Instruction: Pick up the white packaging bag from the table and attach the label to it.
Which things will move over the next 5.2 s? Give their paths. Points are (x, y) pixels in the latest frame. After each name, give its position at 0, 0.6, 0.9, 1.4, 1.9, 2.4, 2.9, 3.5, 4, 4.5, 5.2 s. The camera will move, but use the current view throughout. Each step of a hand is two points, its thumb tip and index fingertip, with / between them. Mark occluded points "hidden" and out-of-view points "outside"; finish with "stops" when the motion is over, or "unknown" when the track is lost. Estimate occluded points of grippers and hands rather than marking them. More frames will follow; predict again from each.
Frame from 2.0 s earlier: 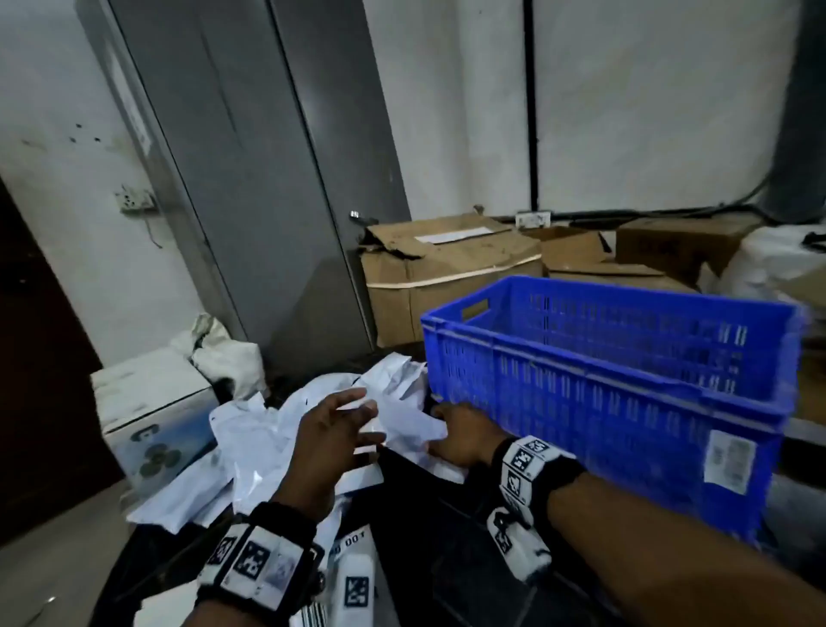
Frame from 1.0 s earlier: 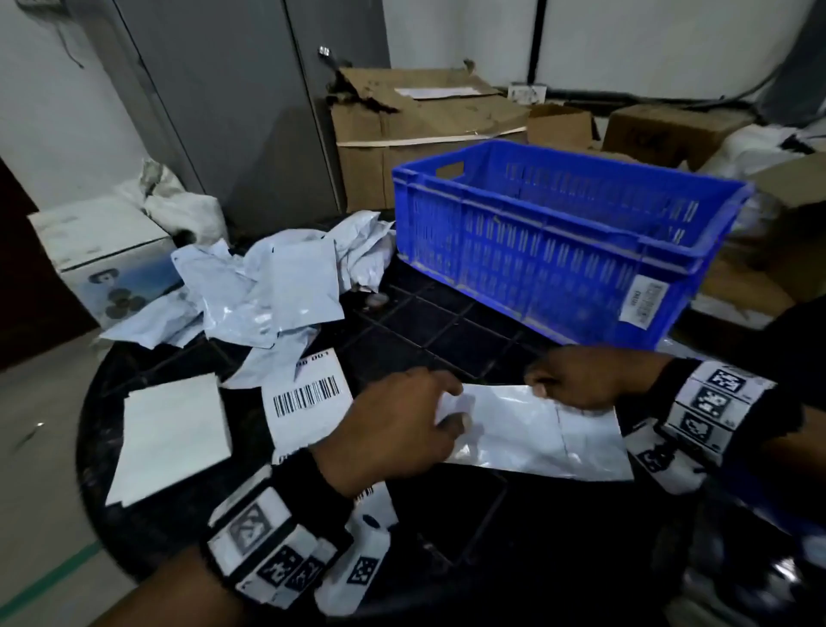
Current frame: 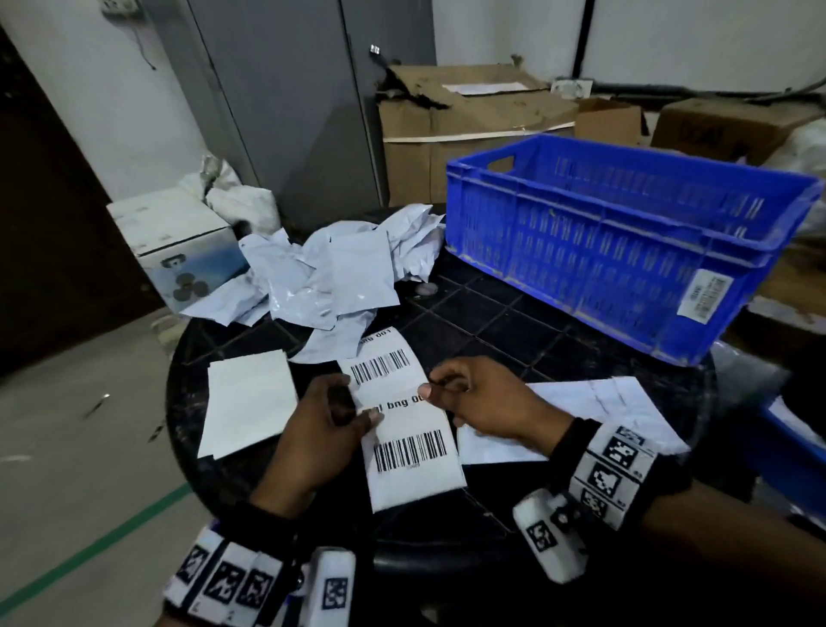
white barcode label: (410, 450) (416, 452) (415, 445) (404, 406) (403, 400) (410, 394) (400, 402) (397, 427) (392, 408) (505, 295) (577, 380)
white label backing strip: (396, 398) (410, 384) (403, 371) (405, 349) (405, 342) (403, 334) (403, 345) (403, 363) (388, 352) (404, 384) (407, 423)
white barcode label: (381, 362) (405, 343) (400, 359) hidden hidden hidden hidden hidden hidden hidden hidden
left hand: (379, 418)/(351, 388) (399, 394)/(398, 362) (398, 393)/(397, 360) (399, 348)/(401, 350) (364, 374)/(384, 345) (370, 347)/(382, 338) (386, 349)/(401, 337) (391, 359)/(407, 349) (366, 344)/(376, 338) (364, 407)/(361, 412) (394, 389)/(388, 382)
right hand: (420, 391)/(432, 394) (435, 404)/(442, 350) (432, 392)/(430, 353) (425, 350)/(433, 342) (433, 346)/(443, 346) (439, 329)/(437, 334) (405, 359)/(411, 334) (402, 375)/(418, 357) (435, 352)/(453, 339) (573, 197)/(590, 191) (541, 287)/(554, 272)

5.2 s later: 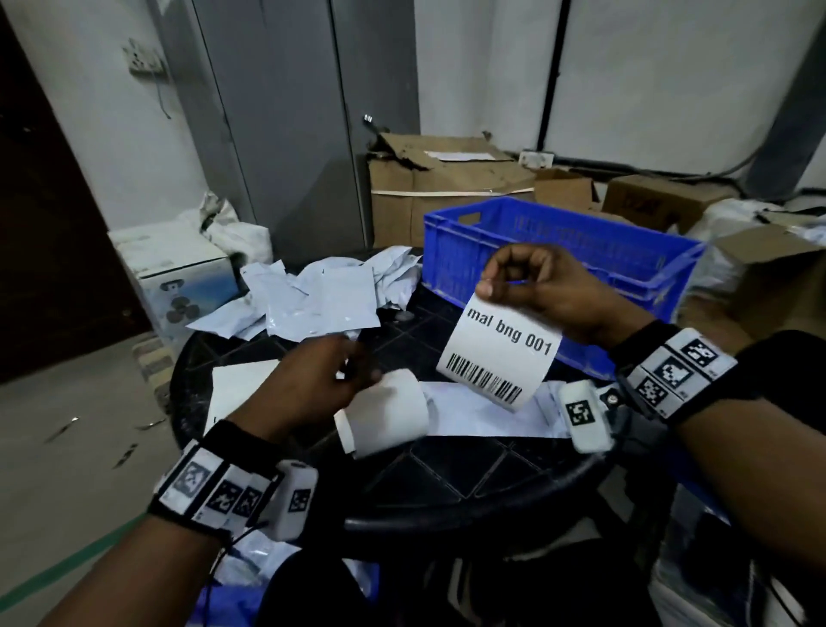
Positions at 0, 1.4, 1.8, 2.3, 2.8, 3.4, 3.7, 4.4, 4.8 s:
white barcode label: (498, 352) (479, 393) (482, 403) stops
white label backing strip: (385, 411) (353, 378) stops
left hand: (377, 375)/(372, 372) (471, 396)/(471, 386) (457, 396)/(444, 363) (459, 401)/(444, 357) (455, 394)/(442, 355) (459, 400)/(443, 365) (474, 397)/(469, 362) (469, 398)/(431, 373) (456, 404)/(442, 385)
right hand: (479, 296)/(489, 287) (500, 411)/(513, 389) (502, 414)/(513, 394) (499, 414)/(513, 390) (500, 413)/(512, 391) (495, 410)/(521, 385) (481, 407)/(489, 384) (505, 426)/(517, 392) (508, 407)/(530, 367)

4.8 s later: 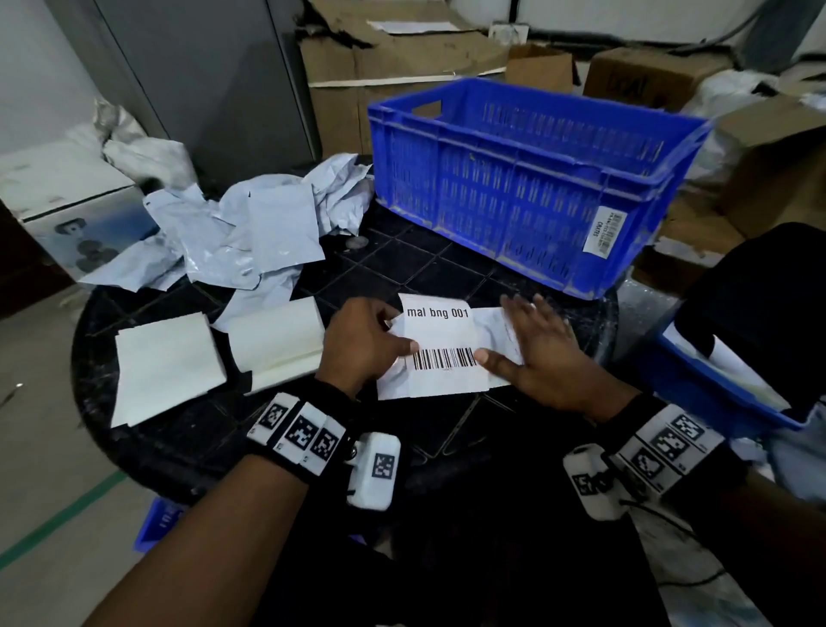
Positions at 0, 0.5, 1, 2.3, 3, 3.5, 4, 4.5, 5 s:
white packaging bag: (465, 352) (455, 341) (469, 331) (443, 333) (439, 365) (429, 368) (431, 370) (437, 368) (452, 384)
white barcode label: (443, 345) (418, 321) (434, 305) (417, 335) (418, 405) (428, 403) (415, 411) (429, 406) (429, 375)
left hand: (418, 348)/(401, 327) (374, 297)/(371, 298) (424, 301)/(425, 274) (410, 329)/(415, 314) (409, 450)/(396, 395) (410, 460)/(401, 391) (388, 530)/(374, 420) (378, 430)/(392, 408) (363, 336)/(385, 332)
right hand: (477, 350)/(504, 295) (472, 315)/(474, 266) (469, 306)/(475, 200) (454, 309)/(445, 297) (437, 451)/(435, 387) (447, 442)/(454, 371) (421, 473)/(425, 392) (448, 430)/(440, 398) (449, 322)/(430, 317)

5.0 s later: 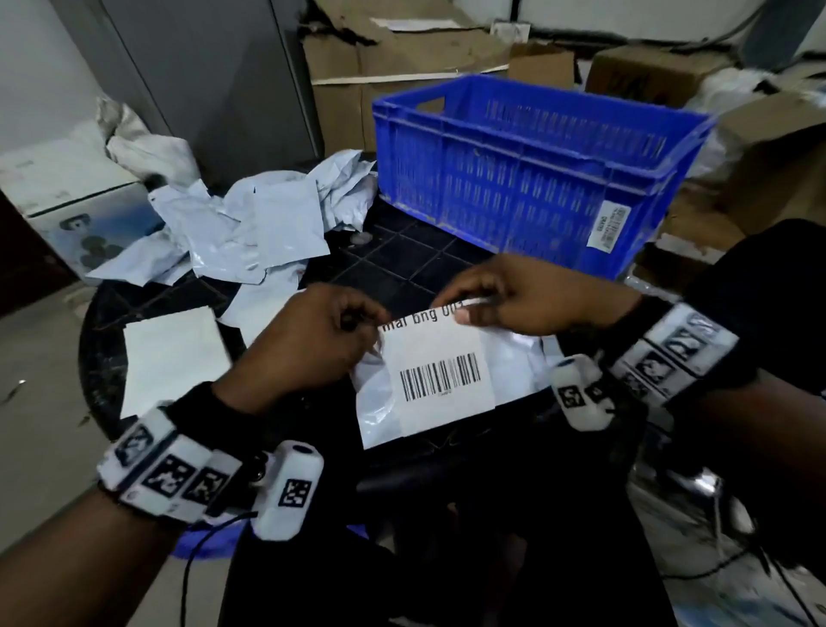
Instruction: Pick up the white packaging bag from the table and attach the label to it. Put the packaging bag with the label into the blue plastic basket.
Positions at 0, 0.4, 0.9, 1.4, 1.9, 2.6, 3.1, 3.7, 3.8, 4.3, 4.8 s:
white packaging bag: (458, 375) (455, 391) (457, 379) (456, 378) (461, 375) (477, 356) (463, 322) (549, 55) (545, 52) (501, 161) (497, 182)
white barcode label: (436, 366) (433, 386) (432, 385) (429, 388) (434, 374) (452, 351) (429, 306) (526, 13) (524, 12) (483, 148) (483, 171)
left hand: (371, 328)/(392, 324) (429, 417)/(410, 349) (438, 435)/(416, 356) (439, 435)/(418, 356) (419, 407)/(396, 357) (423, 315)/(421, 317) (400, 255)/(402, 256) (420, 91)/(414, 96) (427, 78)/(416, 96) (433, 105)/(421, 110) (434, 101)/(427, 108)
right hand: (456, 314)/(436, 309) (414, 361)/(413, 316) (471, 438)/(481, 352) (447, 481)/(457, 371) (402, 481)/(410, 376) (446, 354)/(444, 269) (487, 292)/(479, 276) outside outside (498, 127)/(498, 125) (468, 171)/(482, 161)

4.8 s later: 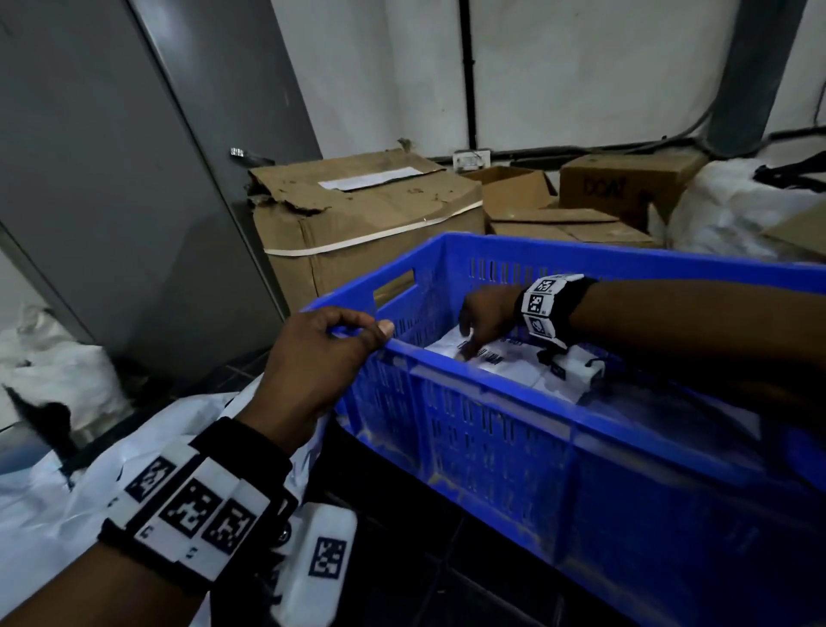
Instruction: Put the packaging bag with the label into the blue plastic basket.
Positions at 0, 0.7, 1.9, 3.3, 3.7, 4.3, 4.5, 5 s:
left hand: (387, 316)/(378, 326) (408, 342)/(384, 317) outside unknown
right hand: (460, 360)/(478, 337) (475, 332)/(476, 300) outside/(193, 626) unknown

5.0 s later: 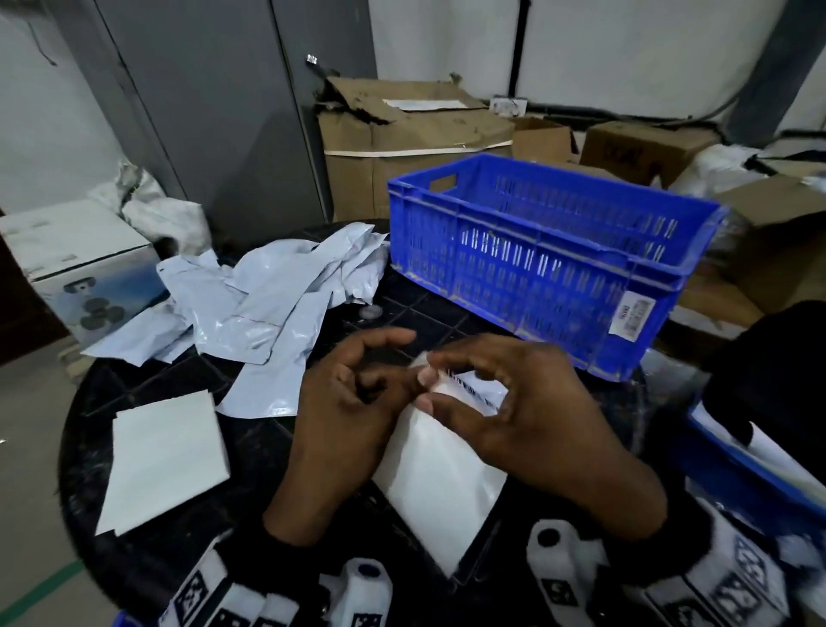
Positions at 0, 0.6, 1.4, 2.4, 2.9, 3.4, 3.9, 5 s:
white label backing strip: (439, 478) (429, 449) (415, 464) (362, 448) (336, 416) (303, 426) (419, 318) (458, 343)
white barcode label: (471, 388) hidden hidden (463, 340) (463, 302) (431, 370) (522, 334) (529, 301)
left hand: (432, 374)/(413, 336) (428, 364)/(415, 303) (404, 375)/(389, 320) (332, 413)/(340, 390) (284, 434)/(294, 416) (264, 399)/(277, 384) (415, 306)/(391, 301) (452, 319)/(437, 309)
right hand: (423, 394)/(428, 358) (426, 365)/(422, 343) (433, 345)/(440, 322) (501, 294)/(508, 273) (530, 264)/(533, 247) (488, 315)/(483, 300) (584, 290)/(588, 279) (588, 259)/(594, 242)

